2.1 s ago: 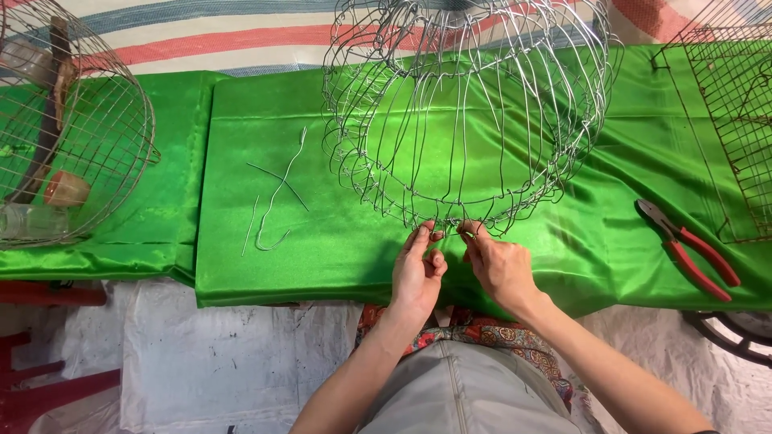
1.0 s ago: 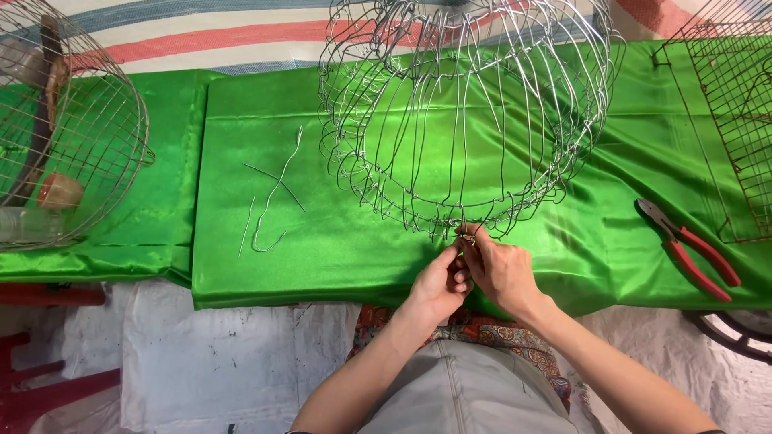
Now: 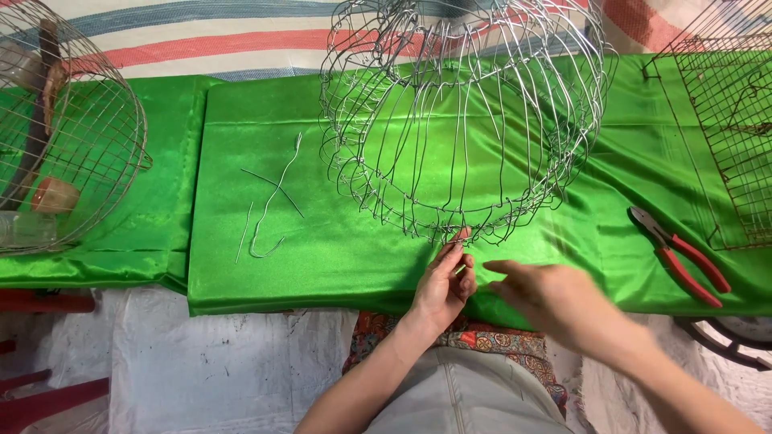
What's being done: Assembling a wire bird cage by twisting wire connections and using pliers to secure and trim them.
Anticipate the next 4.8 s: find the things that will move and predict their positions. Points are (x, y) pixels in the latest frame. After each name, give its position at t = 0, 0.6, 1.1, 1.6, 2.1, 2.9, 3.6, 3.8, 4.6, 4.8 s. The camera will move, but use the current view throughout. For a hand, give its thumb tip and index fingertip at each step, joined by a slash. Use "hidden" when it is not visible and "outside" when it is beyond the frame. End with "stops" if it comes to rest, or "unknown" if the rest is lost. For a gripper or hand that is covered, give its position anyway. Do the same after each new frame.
silver wire dome cage: (464, 108) (461, 101) (463, 101) (462, 101) (464, 98) (462, 97) (462, 97) (461, 98) (463, 97) (463, 90)
right hand: (503, 281)/(492, 255) (500, 215)/(501, 202) (504, 216)/(502, 193) (512, 223)/(507, 189) (511, 205)/(518, 182) (481, 217)/(490, 197) (504, 217)/(534, 170) (498, 220)/(510, 182) (487, 259)/(477, 235) (480, 243)/(469, 229)

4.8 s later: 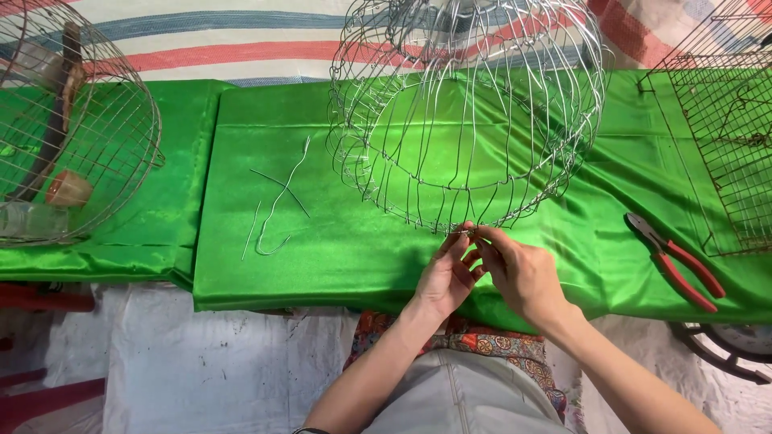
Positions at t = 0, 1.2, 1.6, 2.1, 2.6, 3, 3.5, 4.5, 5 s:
silver wire dome cage: (468, 102) (460, 71) (462, 71) (463, 71) (464, 72) (463, 71) (461, 60) (446, 62) (440, 53)
red-handled pliers: (672, 258) (672, 258) (672, 258) (672, 258) (672, 262) (672, 265) (669, 253) (574, 179) (556, 152)
left hand: (465, 239)/(468, 226) (458, 202)/(462, 190) (460, 205)/(465, 191) (465, 202)/(461, 193) (464, 198)/(461, 189) (458, 190)/(455, 179) (456, 183)/(453, 173) (460, 177)/(456, 167) (464, 172)/(461, 160)
right hand: (483, 249)/(472, 234) (495, 185)/(483, 189) (496, 187)/(486, 191) (498, 186)/(488, 188) (615, 218)/(627, 207) (649, 250)/(688, 234) (673, 271)/(685, 253) (592, 197)/(570, 177) (564, 180)/(557, 148)

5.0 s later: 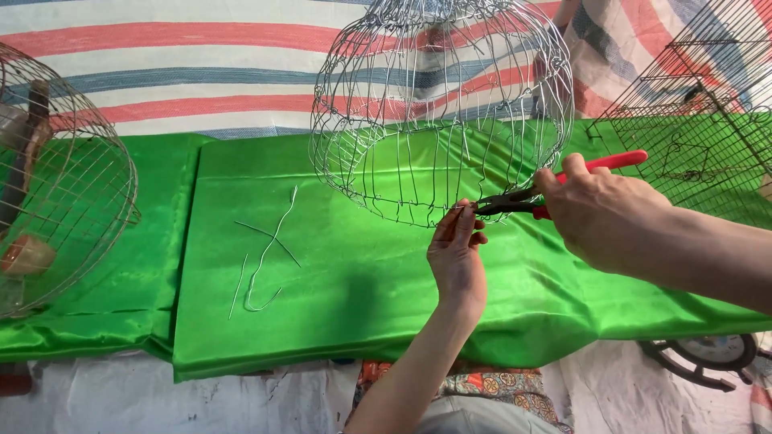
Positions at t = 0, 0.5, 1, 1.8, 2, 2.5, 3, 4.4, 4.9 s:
red-handled pliers: (557, 193) (558, 190) (544, 198) (547, 198) (544, 200) (541, 201) (543, 208) (538, 203) (538, 203)
left hand: (470, 213)/(465, 203) (471, 216)/(466, 206) (472, 222)/(468, 212) (454, 222)/(466, 214) stops
right hand: (567, 218)/(556, 190) (559, 202)/(550, 171) (548, 204)/(551, 174) (562, 208)/(551, 179) (562, 208)/(551, 182) (551, 211)/(540, 179) (552, 218)/(540, 189) (537, 217)/(536, 181) (538, 218)/(539, 191)

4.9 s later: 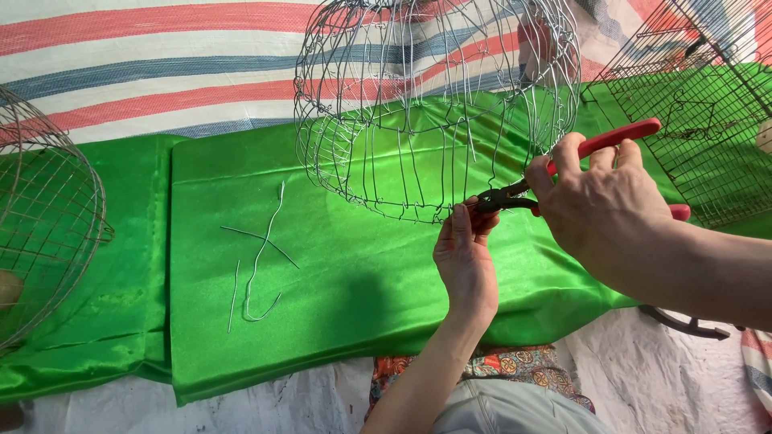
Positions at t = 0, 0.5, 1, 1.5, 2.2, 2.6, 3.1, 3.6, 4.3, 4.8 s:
red-handled pliers: (562, 182) (563, 183) (562, 184) (559, 183) (562, 191) (563, 197) (565, 196) (566, 194) (566, 201) (567, 210)
right hand: (557, 197)/(555, 168) (558, 196)/(559, 162) (550, 194)/(560, 155) (550, 198)/(552, 158) (554, 196)/(558, 162) (551, 196)/(560, 162) (562, 190)/(562, 162) (564, 189)/(562, 162) (572, 194)/(563, 165) (661, 237)/(582, 199)

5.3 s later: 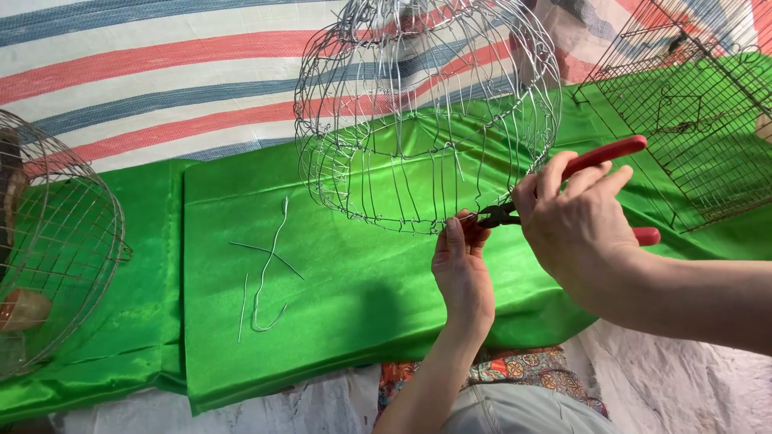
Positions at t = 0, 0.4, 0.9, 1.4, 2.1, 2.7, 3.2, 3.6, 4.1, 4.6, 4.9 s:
silver wire dome cage: (426, 111) (431, 107) (433, 107) (438, 108) (459, 84) (474, 82) (485, 84) (486, 89) (482, 93) (472, 93) (469, 90)
red-handled pliers: (560, 200) (551, 194) (548, 196) (557, 203) (507, 242) (516, 224) (522, 236) (530, 239) (540, 245) (536, 249) (534, 247)
left hand: (452, 224)/(463, 214) (453, 222)/(461, 212) (452, 223)/(462, 214) (452, 224)/(461, 217) (463, 183)/(472, 179) (465, 176)/(471, 174) (475, 171)/(478, 170) (482, 174)/(487, 175) (504, 180)/(503, 178) (514, 184)/(514, 182) (509, 185)/(511, 181)
right hand: (546, 197)/(551, 171) (544, 194)/(546, 167) (539, 195)/(543, 171) (551, 208)/(551, 176) (495, 255)/(490, 227) (504, 233)/(516, 193) (507, 240)/(507, 209) (508, 243)/(511, 208) (529, 234)/(530, 210) (516, 242)/(519, 227) (514, 240)/(516, 230)

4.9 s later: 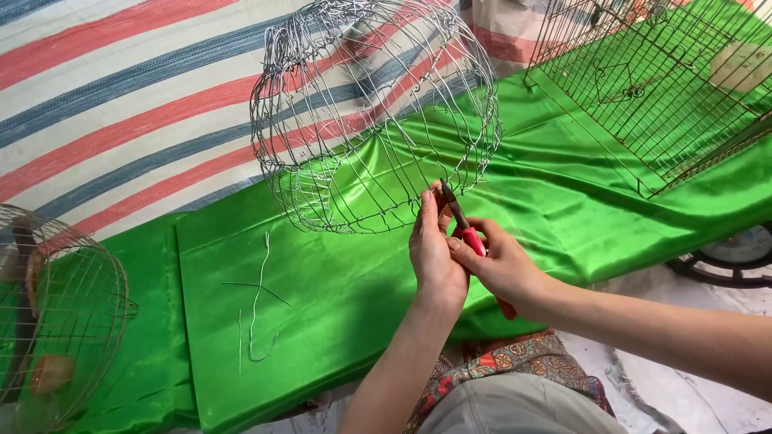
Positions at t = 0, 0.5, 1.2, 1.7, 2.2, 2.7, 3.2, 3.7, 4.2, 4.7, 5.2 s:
silver wire dome cage: (375, 116) (377, 116) (380, 114) (385, 112) (391, 113) (389, 111) (386, 114) (381, 117) stops
red-handled pliers: (474, 244) (495, 252) (491, 214) (491, 222) (486, 228) (480, 228) (482, 231) (478, 235) (474, 235) stops
left hand: (428, 194)/(437, 188) (422, 195)/(433, 190) (420, 199)/(434, 190) (420, 200)/(432, 194) (418, 204)/(431, 197) (418, 203)/(430, 197) (419, 206)/(431, 200) (414, 208)/(426, 203) (413, 208)/(427, 205) stops
right hand: (448, 242)/(460, 229) (477, 267)/(475, 231) (484, 235)/(478, 190) (476, 237)/(469, 191) (473, 241)/(470, 196) (472, 242)/(469, 204) (471, 242)/(468, 208) (466, 244)/(464, 212) (464, 244)/(466, 214) (465, 246)/(466, 219) (464, 246)/(466, 221)

